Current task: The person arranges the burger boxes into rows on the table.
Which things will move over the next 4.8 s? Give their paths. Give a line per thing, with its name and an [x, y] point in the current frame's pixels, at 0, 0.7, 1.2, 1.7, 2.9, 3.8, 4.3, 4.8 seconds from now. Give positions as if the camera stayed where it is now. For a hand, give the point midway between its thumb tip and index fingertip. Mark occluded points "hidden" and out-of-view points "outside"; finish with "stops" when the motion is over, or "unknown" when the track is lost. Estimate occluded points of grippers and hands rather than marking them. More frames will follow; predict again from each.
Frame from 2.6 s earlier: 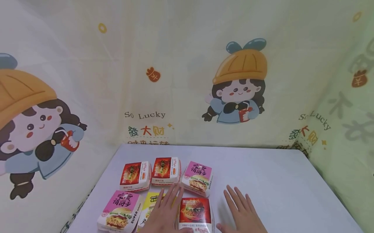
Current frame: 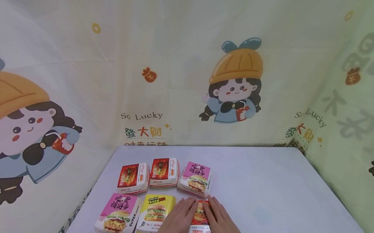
red and white burger box: [199, 217] [208, 218] [218, 218] [228, 216] [240, 199] [245, 191] [247, 188] [246, 186]
left hand: [202, 221] [210, 222] [220, 222] [228, 220] [239, 204] [244, 196] [246, 192] [246, 189]
right hand: [198, 223] [207, 224] [216, 223] [227, 221] [240, 206] [246, 199] [249, 194] [249, 192]

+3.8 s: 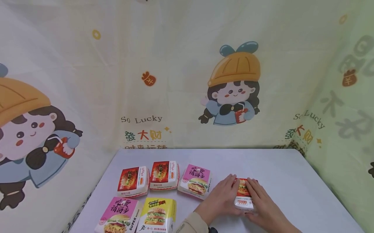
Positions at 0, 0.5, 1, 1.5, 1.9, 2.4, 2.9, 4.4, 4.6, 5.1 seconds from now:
left hand: [244, 198] [246, 194] [246, 191] [245, 191] [247, 193] [234, 193] [218, 187] [194, 184] stops
right hand: [246, 201] [249, 197] [249, 194] [248, 193] [249, 194] [246, 195] [237, 194] [201, 187] [199, 187] [196, 186]

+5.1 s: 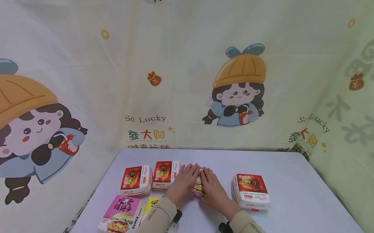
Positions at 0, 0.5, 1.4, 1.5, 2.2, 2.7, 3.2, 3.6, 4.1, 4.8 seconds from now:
pink burger box: [198, 182] [199, 182] [206, 185] [207, 185] [213, 194] [217, 203] [221, 209] [224, 215] [231, 221] [242, 227]
left hand: [198, 184] [198, 184] [206, 188] [207, 189] [212, 197] [217, 207] [222, 213] [224, 218] [230, 226] [243, 231]
right hand: [199, 186] [202, 186] [208, 189] [209, 190] [213, 199] [215, 207] [219, 216] [221, 222] [230, 229] outside

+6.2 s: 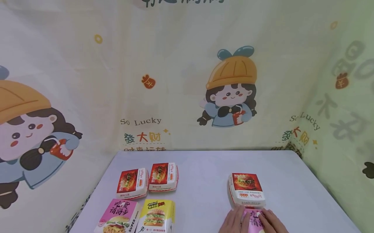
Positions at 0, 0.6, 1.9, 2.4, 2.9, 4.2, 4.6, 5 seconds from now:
left hand: [256, 231] [239, 226] [191, 220] [177, 216] [166, 217] [156, 222] stops
right hand: [256, 232] [248, 227] [213, 219] [200, 221] [191, 221] [157, 229] [156, 226] [155, 225]

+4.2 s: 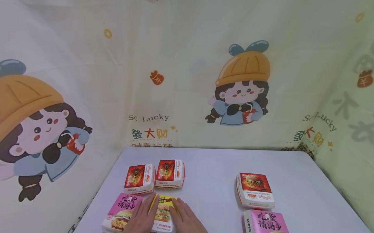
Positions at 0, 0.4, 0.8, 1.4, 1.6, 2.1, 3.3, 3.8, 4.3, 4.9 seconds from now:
yellow burger box: [163, 213] [164, 213] [164, 213] [165, 213] [165, 213] [168, 211] [185, 206] [191, 204] [196, 202] [201, 200]
left hand: [162, 218] [163, 218] [164, 218] [166, 217] [166, 217] [169, 215] [187, 211] [191, 209] [196, 207] [199, 206]
right hand: [163, 225] [162, 223] [161, 222] [162, 221] [162, 222] [165, 220] [186, 212] [195, 210] [201, 208] [207, 207]

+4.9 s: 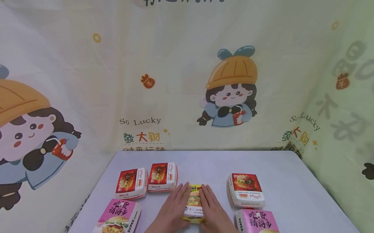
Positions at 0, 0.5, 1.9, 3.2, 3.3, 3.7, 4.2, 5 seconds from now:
yellow burger box: [194, 202] [199, 201] [208, 195] [211, 189] stops
left hand: [192, 208] [195, 208] [205, 200] [208, 194] [208, 194] [208, 194] [208, 194] [191, 193]
right hand: [200, 208] [203, 207] [211, 201] [213, 196] [212, 197] [214, 196] [213, 198] [203, 195]

